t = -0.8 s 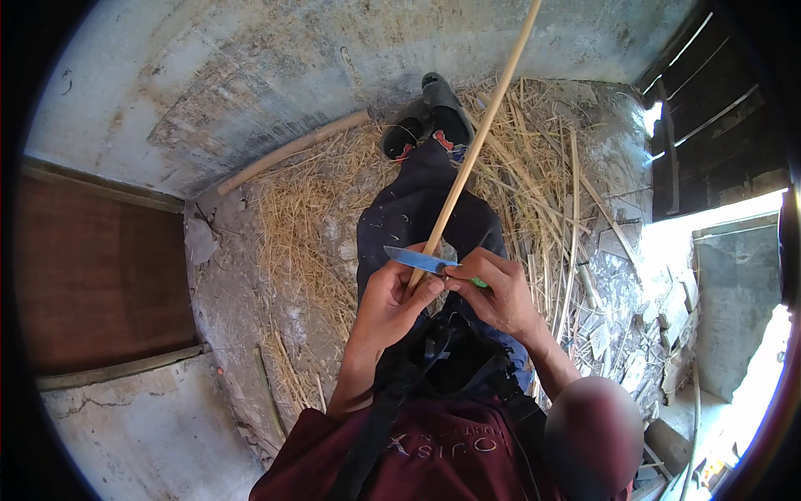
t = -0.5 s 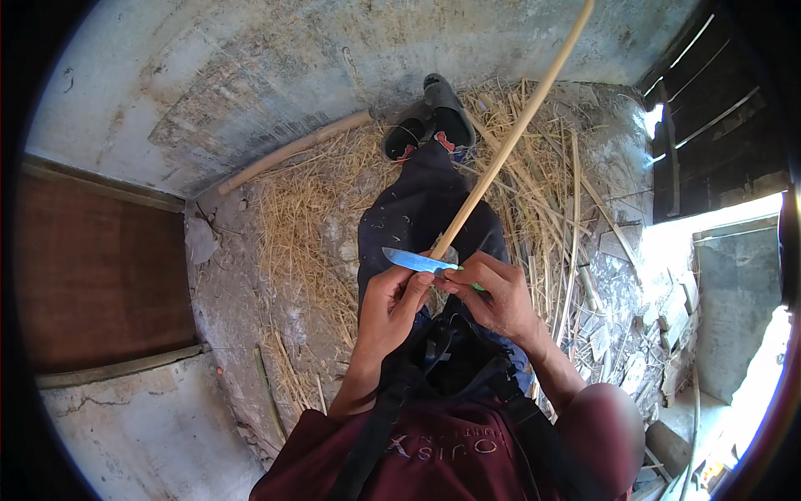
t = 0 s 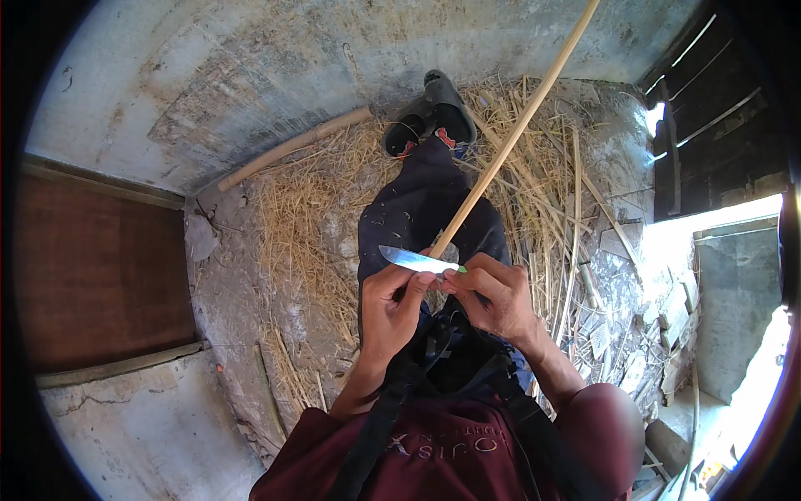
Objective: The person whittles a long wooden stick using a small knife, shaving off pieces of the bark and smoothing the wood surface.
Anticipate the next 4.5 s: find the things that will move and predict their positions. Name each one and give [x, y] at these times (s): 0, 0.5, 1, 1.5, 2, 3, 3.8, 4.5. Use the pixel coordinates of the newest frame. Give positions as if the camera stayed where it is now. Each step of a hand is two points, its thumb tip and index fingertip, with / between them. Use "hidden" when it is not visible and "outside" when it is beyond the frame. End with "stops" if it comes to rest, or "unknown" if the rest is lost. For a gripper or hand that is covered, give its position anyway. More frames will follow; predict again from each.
long thin wooden stick: [508, 145] [513, 151] [515, 155] [526, 156] [510, 154] [488, 148] [486, 153] [455, 168]
small knife with green handle: [429, 264] [431, 260] [431, 260] [431, 260] [434, 265] [425, 262] [431, 251] [489, 165]
left hand: [431, 269]/[436, 253] [431, 268]/[434, 271] [429, 270]/[431, 268] [432, 269]/[428, 268] [434, 280]/[433, 271] [426, 282]/[435, 277] [425, 287]/[425, 275] [405, 304]/[408, 295]
right hand: [447, 287]/[453, 281] [449, 285]/[456, 278] [449, 282]/[456, 278] [452, 281]/[458, 276] [455, 287]/[462, 280] [449, 277]/[457, 273] [458, 258]/[468, 257] [487, 174]/[493, 173]

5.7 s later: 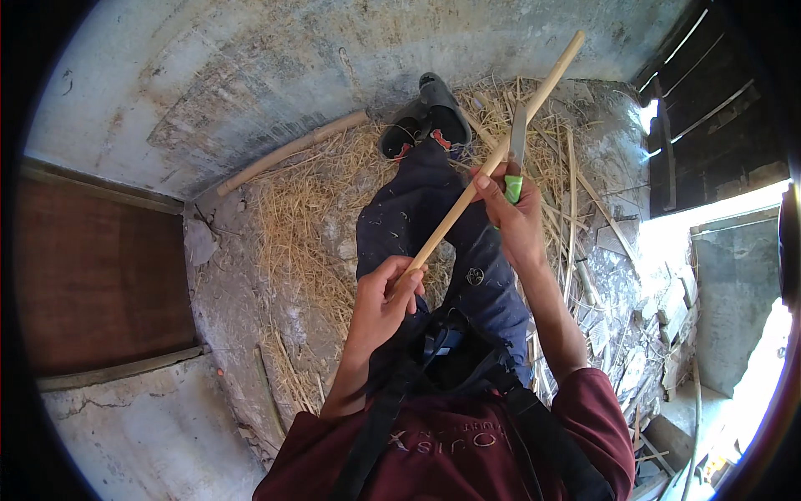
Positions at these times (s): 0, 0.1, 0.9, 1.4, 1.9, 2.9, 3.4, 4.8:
long thin wooden stick: [488, 167] [491, 162] [482, 144] [500, 147] [497, 150] [484, 146] [499, 146] [474, 160]
small knife with green handle: [517, 153] [516, 154] [423, 262] [420, 265] [443, 238] [416, 273] [419, 265] [579, 147]
left hand: [420, 274]/[424, 268] [421, 272]/[427, 268] [435, 271]/[442, 273] [437, 269]/[440, 274] [437, 277]/[435, 288] [431, 279]/[435, 286] [430, 273]/[428, 277] [432, 300]/[413, 302]
right hand: [479, 179]/[477, 170] [486, 181]/[492, 164] [444, 280]/[455, 275] [451, 279]/[454, 277] [470, 248]/[482, 250] [439, 288]/[450, 284] [440, 281]/[451, 282] [566, 171]/[572, 179]

